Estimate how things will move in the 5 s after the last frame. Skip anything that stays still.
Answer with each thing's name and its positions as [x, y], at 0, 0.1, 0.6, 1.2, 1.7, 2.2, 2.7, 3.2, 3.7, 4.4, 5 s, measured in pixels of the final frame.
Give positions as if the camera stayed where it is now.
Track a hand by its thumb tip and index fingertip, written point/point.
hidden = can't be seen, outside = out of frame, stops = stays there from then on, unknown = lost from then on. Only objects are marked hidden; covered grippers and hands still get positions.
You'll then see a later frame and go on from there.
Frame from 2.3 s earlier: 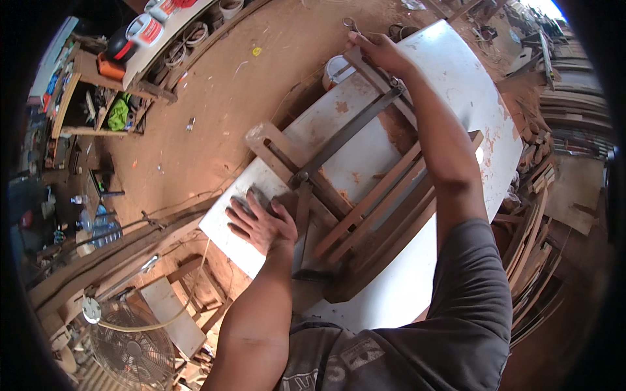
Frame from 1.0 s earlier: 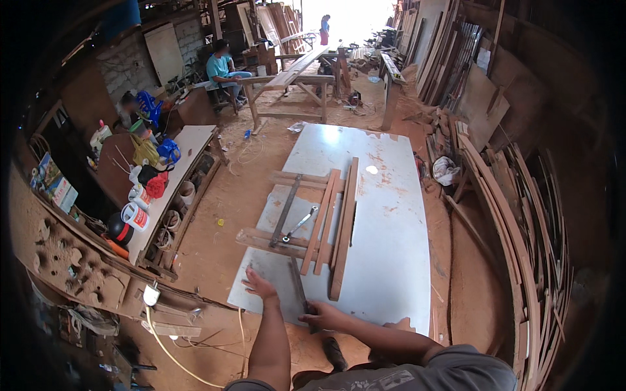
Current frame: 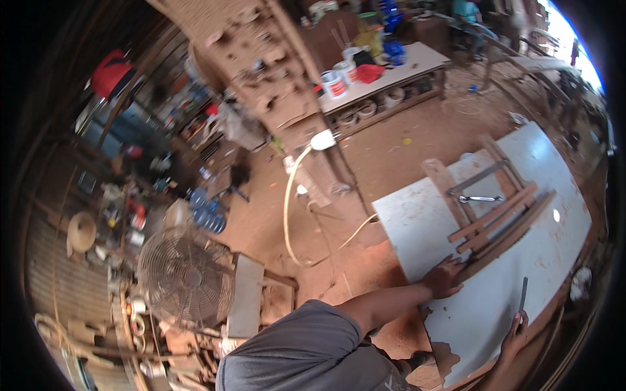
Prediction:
steel try square: [522, 301] [519, 292] [523, 281] [515, 275] stops
right hand: [517, 316]/[521, 314] [518, 305]/[523, 301] [521, 290]/[530, 288] [511, 280]/[519, 274] stops

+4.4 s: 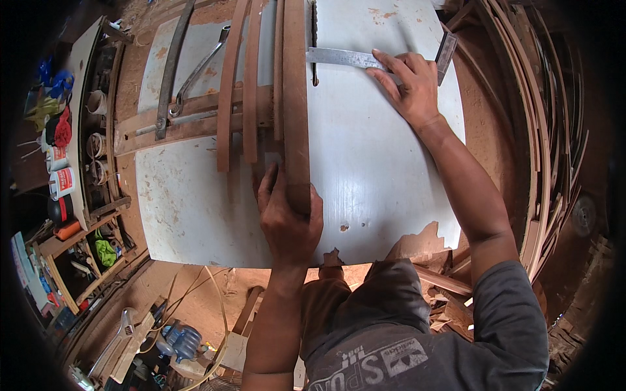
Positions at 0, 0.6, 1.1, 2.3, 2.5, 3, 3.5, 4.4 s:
steel try square: [370, 61] [370, 60] [369, 61] [369, 60] [370, 60] outside [358, 1] [358, 1]
left hand: [311, 192]/[283, 168] [310, 193]/[284, 168] [310, 192]/[283, 170] [311, 193]/[282, 168] [310, 193]/[282, 167] [309, 195]/[287, 170] [307, 202]/[283, 179] [310, 207]/[288, 185]
right hand: [373, 73]/[374, 55] [373, 73]/[375, 55] [374, 74]/[377, 53] [373, 73]/[375, 53] [373, 73]/[375, 53] [368, 12]/outside [360, 9]/outside [361, 10]/outside

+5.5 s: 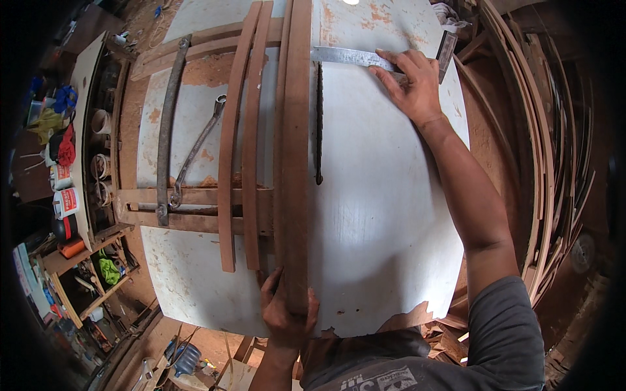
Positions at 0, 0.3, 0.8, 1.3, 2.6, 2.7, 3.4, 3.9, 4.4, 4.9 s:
steel try square: [374, 60] [373, 59] [386, 115] [381, 149] stops
wooden saw fence with slotted frame: [295, 127] [295, 128] [295, 134] [296, 144] [296, 154] [297, 154] [298, 149] stops
left hand: [309, 293]/[289, 273] [309, 292]/[293, 271] [307, 287]/[286, 264] stops
right hand: [377, 71]/[382, 54] [376, 70]/[379, 53] [388, 131]/[397, 111] [383, 162]/[391, 143] [381, 165]/[387, 147] [381, 165]/[387, 147] [382, 162]/[389, 142] stops

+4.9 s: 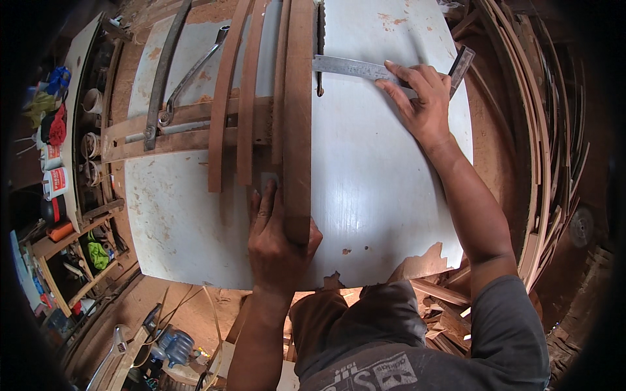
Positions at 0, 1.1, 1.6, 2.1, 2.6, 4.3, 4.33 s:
steel try square: [380, 72] [381, 74] [379, 3] [368, 3] [367, 4] [381, 66] [378, 73]
left hand: [306, 222]/[278, 189] [307, 221]/[283, 187] [306, 224]/[286, 189] [307, 231]/[289, 199] [307, 233]/[289, 204] [307, 227]/[284, 198] [307, 227]/[283, 198]
right hand: [382, 86]/[389, 66] [382, 86]/[388, 67] [380, 13]/outside [371, 14]/[374, 1] [371, 15]/[374, 1] [384, 80]/[389, 59] [383, 85]/[388, 64]

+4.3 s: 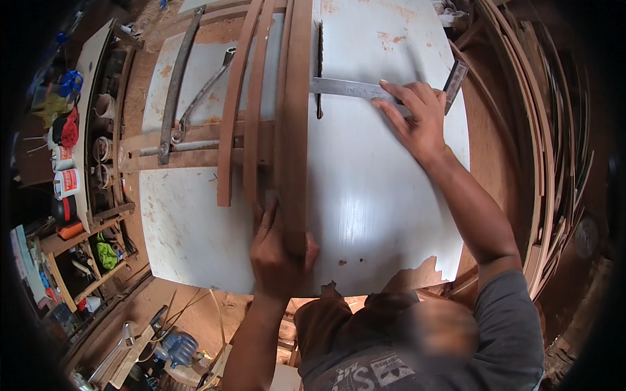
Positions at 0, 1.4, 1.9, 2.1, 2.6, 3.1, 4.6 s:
steel try square: [376, 92] [375, 92] [375, 93] [374, 93] [376, 94] hidden [373, 13]
left hand: [307, 236]/[286, 209] [305, 232]/[280, 200] [305, 232]/[281, 201] [305, 231]/[280, 199] [306, 230]/[281, 198] [307, 230]/[282, 198] [305, 236]/[289, 205]

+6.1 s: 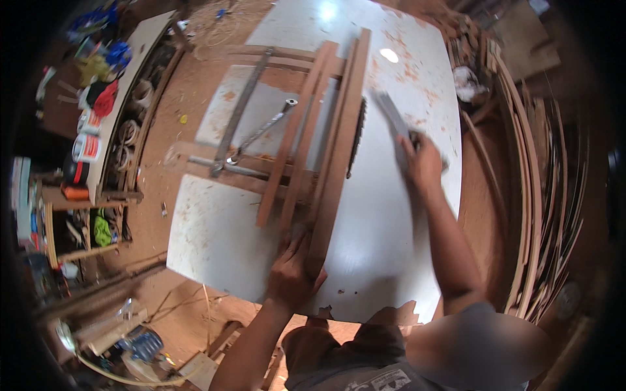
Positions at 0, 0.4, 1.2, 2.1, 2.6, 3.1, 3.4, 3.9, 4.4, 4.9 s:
metal ring wrench: [262, 129] [262, 130] [243, 140] [251, 145] [234, 204] [202, 148] [242, 126] [254, 190] [299, 57] [298, 44]
steel try square: [401, 127] [394, 193] stops
wooden saw fence with slotted frame: [344, 140] [353, 129] [350, 149] [349, 150] [351, 132] [351, 111] [351, 152] [350, 132] stops
left hand: [320, 268]/[310, 237] [331, 260]/[311, 229] [342, 260]/[318, 229] [342, 261]/[317, 229] [343, 262]/[317, 229] [343, 262]/[318, 229] [344, 260]/[319, 229] [344, 264]/[318, 230] [249, 181]/[208, 175] [251, 186]/[210, 178]
right hand: [401, 138]/[414, 136] [273, 122]/[281, 123] [239, 143]/[267, 146] [245, 144]/[267, 132] [254, 225]/[236, 204] [177, 150]/[179, 135] [230, 130]/[245, 109] [241, 184]/[246, 200] [292, 57]/[314, 64] [292, 46]/[314, 48]

